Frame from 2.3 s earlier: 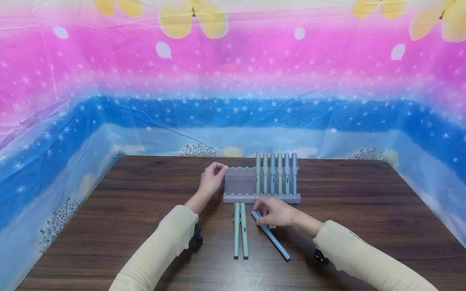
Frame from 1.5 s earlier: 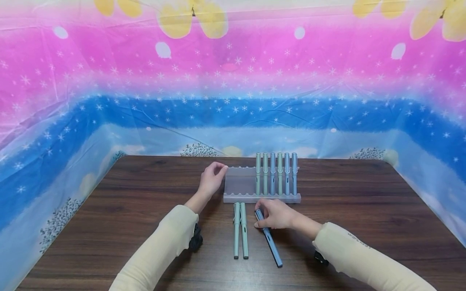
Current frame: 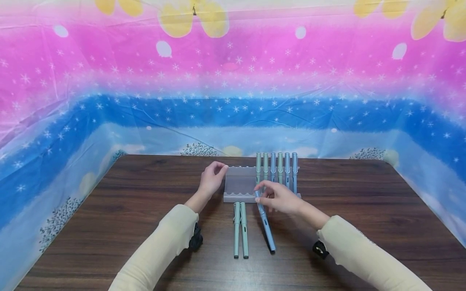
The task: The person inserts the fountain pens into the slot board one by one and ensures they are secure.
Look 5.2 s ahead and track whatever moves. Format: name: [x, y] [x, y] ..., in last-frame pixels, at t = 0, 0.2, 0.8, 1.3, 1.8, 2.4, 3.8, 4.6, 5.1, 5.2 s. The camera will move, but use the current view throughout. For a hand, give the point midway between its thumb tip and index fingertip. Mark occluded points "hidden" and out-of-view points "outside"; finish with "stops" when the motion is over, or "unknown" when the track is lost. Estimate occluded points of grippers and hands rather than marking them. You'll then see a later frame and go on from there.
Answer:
light blue fountain pen: [265, 221] [265, 216] [263, 202] [262, 191] [261, 181] [258, 171] [253, 175] stops
right hand: [250, 193] [251, 187] [252, 175] [252, 166] [253, 157] [253, 150] [247, 159] stops

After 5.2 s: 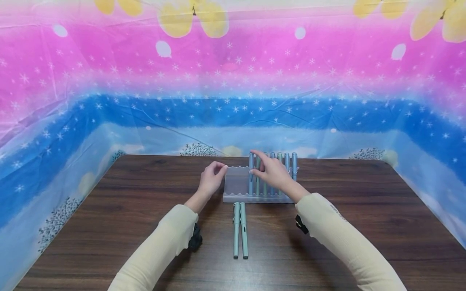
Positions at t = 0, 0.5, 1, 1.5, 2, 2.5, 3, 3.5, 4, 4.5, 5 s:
right hand: [245, 160] [244, 159] [244, 160] [245, 159] [246, 164] [247, 178] [245, 195] [241, 203] [237, 205] [235, 207] [239, 209]

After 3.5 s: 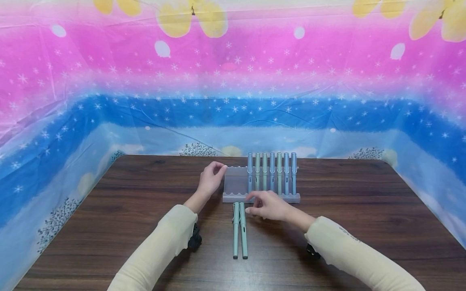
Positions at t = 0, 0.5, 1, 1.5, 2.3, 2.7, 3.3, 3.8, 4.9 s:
mint green fountain pen: [243, 230] [243, 230] [244, 231] [248, 234] [255, 235] [259, 232] [255, 216] [255, 195] [250, 172]
right hand: [240, 203] [237, 205] [235, 207] [238, 209] [242, 209] [243, 204] [243, 188] [246, 170] [247, 152]

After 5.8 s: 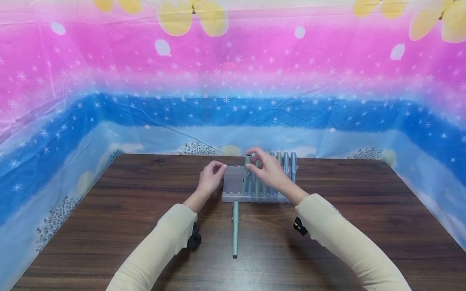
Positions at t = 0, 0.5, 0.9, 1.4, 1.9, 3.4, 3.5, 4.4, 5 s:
right hand: [241, 159] [240, 159] [238, 161] [237, 160] [237, 159] [237, 158] [238, 157] [239, 181] [236, 199]

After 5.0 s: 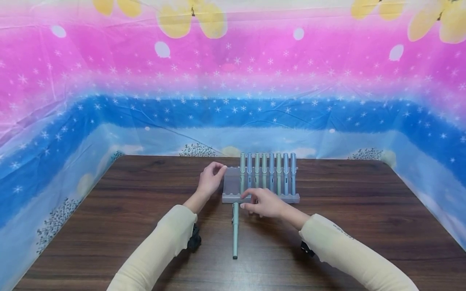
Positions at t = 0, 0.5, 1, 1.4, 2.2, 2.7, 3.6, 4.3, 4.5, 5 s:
mint green fountain pen: [235, 231] [235, 231] [243, 226] [243, 225] [249, 226] [250, 226] [247, 213] [244, 201] [244, 195] [242, 180]
right hand: [236, 200] [234, 204] [230, 206] [226, 209] [226, 212] [228, 210] [230, 193] [232, 180] [233, 175] [233, 161]

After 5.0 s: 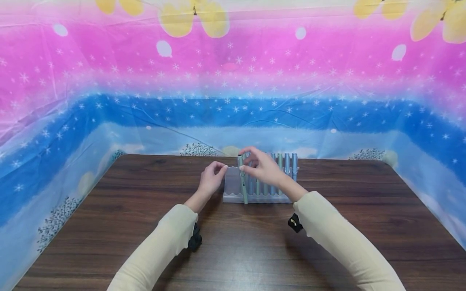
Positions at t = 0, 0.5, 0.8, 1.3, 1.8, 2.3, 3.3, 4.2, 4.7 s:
mint green fountain pen: [243, 180] [241, 171] [240, 174] stops

